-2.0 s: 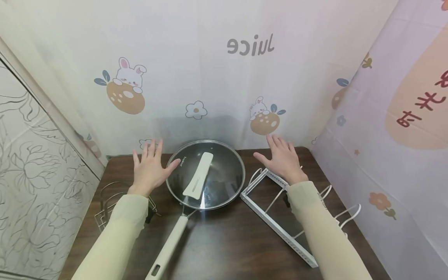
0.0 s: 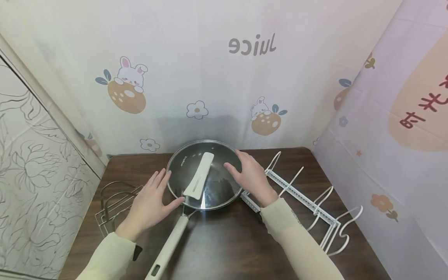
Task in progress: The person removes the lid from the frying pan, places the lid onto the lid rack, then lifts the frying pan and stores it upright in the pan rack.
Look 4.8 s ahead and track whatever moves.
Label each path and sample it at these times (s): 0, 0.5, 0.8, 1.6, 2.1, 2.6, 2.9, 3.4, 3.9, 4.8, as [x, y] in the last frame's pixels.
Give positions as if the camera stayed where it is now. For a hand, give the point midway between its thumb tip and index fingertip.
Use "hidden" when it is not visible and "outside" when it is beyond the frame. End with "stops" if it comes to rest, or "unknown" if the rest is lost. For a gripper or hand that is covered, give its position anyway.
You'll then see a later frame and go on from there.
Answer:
left hand: [183, 185] [183, 199] [184, 208] [189, 222] [197, 223] [206, 223] [208, 223] [207, 227] [212, 228] [216, 228]
right hand: [237, 157] [232, 161] [228, 162] [217, 166] stops

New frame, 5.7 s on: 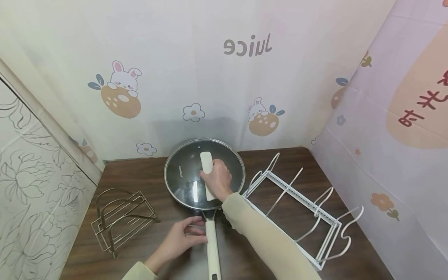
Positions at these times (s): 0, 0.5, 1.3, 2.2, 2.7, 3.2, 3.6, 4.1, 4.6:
glass lid with cream handle: [204, 173] [202, 171] [197, 165] [185, 163] [177, 167] [171, 166] [168, 165] [158, 160] [144, 156]
small metal wire lid rack: [122, 219] [122, 219] [122, 219] [122, 219] [122, 219] [126, 211] [130, 204] [134, 198] [133, 195]
left hand: [211, 229] [200, 218] [156, 188] [121, 193] [116, 196] [120, 190] [123, 183] [125, 179] [123, 180]
right hand: [212, 168] [212, 165] [211, 159] [204, 158] [198, 161] [194, 160] [193, 159] [185, 156] [174, 153]

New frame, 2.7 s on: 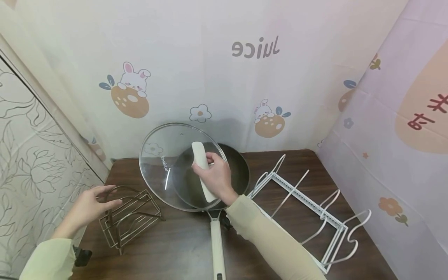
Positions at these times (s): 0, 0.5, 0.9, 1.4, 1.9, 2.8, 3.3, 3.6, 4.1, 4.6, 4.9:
glass lid with cream handle: [184, 166] [177, 165] [174, 164] [165, 160] [150, 154] [124, 145] [126, 156] [134, 161] [138, 169] stops
small metal wire lid rack: [130, 217] [134, 209] [137, 202] [142, 196] [141, 194] [141, 194] [140, 194] [140, 193] [139, 193] [138, 193] [137, 190]
left hand: [125, 194] [128, 188] [131, 182] [132, 177] [131, 178] [126, 179] [126, 179] [127, 178] [127, 178] [127, 177] [125, 175]
right hand: [204, 161] [201, 160] [200, 159] [192, 156] [182, 153] [157, 150] [154, 161] [158, 167] [159, 174] stops

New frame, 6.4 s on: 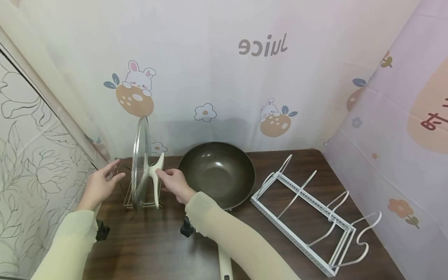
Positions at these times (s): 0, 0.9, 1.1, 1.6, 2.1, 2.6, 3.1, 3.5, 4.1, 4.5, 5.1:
white wire pan rack: [310, 217] [310, 217] [310, 217] [310, 217] [310, 217] [310, 217] [310, 217] [310, 217] [310, 214] [310, 206] [309, 188]
left hand: [127, 166] [130, 141] [134, 135] [155, 137] [182, 156] [204, 183] [216, 210] [227, 223] [230, 226] stops
right hand: [165, 172] [199, 155] [207, 153] [224, 150] [257, 154] [284, 165] [295, 182] [296, 190] [303, 194] [305, 191] [310, 179]

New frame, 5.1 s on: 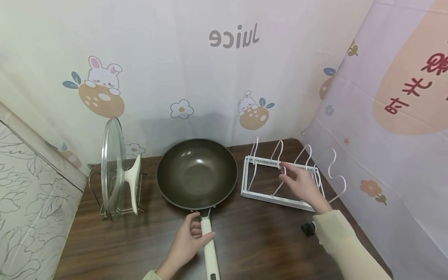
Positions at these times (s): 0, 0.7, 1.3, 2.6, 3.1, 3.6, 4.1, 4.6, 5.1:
white wire pan rack: [288, 178] [280, 164] [276, 159] stops
left hand: [213, 224] [213, 224] [215, 224] [229, 220] [233, 219] [235, 219] [237, 217] stops
right hand: [288, 170] [286, 156] [283, 150] [282, 149] [286, 174] [269, 213] [258, 239] [250, 241] [251, 240]

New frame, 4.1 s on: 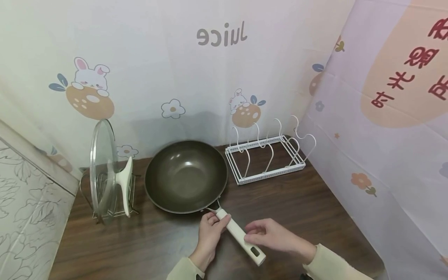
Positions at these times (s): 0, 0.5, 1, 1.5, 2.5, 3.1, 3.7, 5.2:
frying pan with cream handle: [186, 177] [186, 177] [185, 177] [186, 163] [187, 135] [194, 126] [223, 120] [258, 117]
left hand: [230, 215] [231, 216] [232, 215] [235, 208] [245, 195] [249, 192] [263, 194] [284, 191]
right hand: [251, 236] [244, 238] [244, 237] [248, 230] [250, 223] [250, 225] [257, 226] [272, 219]

